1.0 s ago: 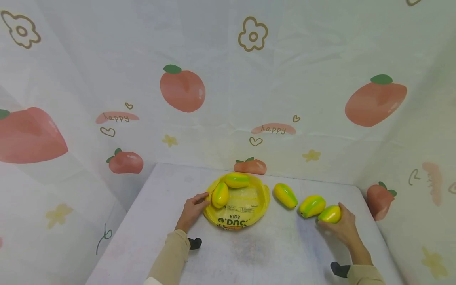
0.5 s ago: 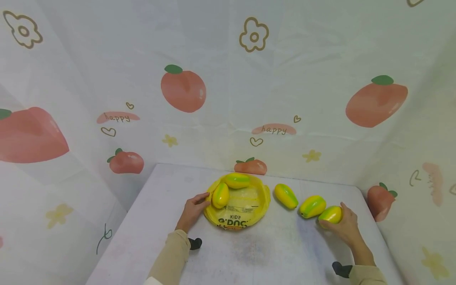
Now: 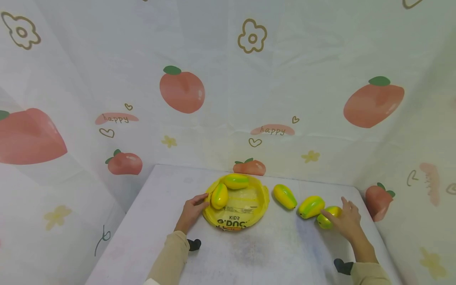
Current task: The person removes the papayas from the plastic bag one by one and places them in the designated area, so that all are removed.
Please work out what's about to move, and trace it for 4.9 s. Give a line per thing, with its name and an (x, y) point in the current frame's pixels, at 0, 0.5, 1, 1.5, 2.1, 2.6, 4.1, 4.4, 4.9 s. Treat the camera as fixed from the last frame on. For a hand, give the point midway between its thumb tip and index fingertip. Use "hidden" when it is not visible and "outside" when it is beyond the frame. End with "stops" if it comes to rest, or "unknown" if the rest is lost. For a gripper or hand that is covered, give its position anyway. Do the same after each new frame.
right hand: (334, 206) (324, 200) (312, 195) (299, 196) (288, 196) (276, 196) (235, 201) (232, 202) (226, 201)

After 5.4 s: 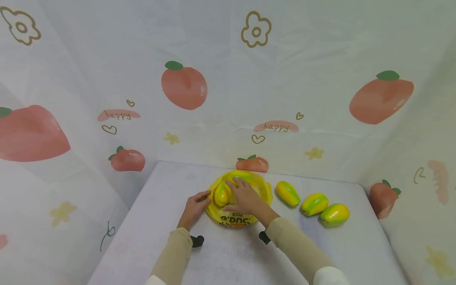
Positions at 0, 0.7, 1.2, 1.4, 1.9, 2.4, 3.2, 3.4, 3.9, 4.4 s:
yellow-green papaya: (222, 193) (222, 193) (221, 194) (221, 194) (221, 194) (223, 193) (225, 190) (226, 188) (233, 186) (247, 185)
right hand: (222, 196) (219, 191) (217, 191) (216, 192) (217, 194) (219, 195) (221, 191) (223, 190) (230, 189) (244, 188)

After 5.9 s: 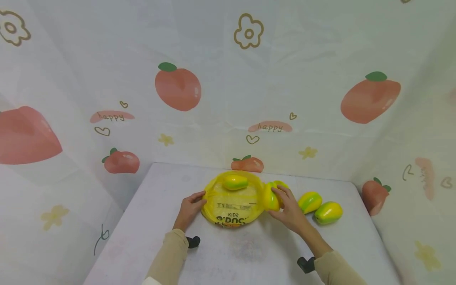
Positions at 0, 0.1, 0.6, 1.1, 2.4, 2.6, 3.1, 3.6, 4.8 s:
yellow-green papaya: (270, 198) (272, 200) (276, 208) (278, 213) (276, 214) (272, 212) stops
right hand: (268, 201) (270, 203) (274, 213) (276, 217) (278, 211) (277, 206) (272, 198) (265, 194) (243, 185)

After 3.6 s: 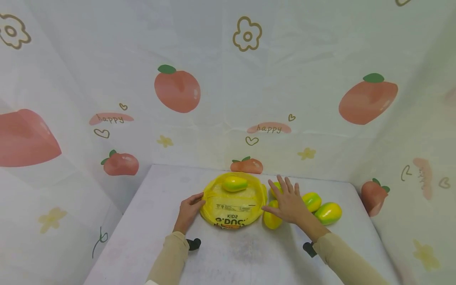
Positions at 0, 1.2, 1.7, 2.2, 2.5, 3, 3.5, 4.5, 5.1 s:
right hand: (264, 196) (242, 186) (234, 184) (229, 184) (227, 184) (226, 186) (230, 188) (230, 183) (234, 181)

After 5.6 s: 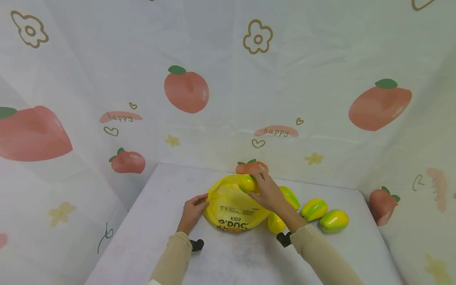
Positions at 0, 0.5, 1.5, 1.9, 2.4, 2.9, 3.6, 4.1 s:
yellow-green papaya: (249, 184) (260, 186) (284, 196) (288, 200) (293, 210) (296, 216) (297, 221) (297, 221)
right hand: (247, 184) (259, 188) (283, 198) (291, 203) (295, 212) (297, 218) (299, 223) (298, 223)

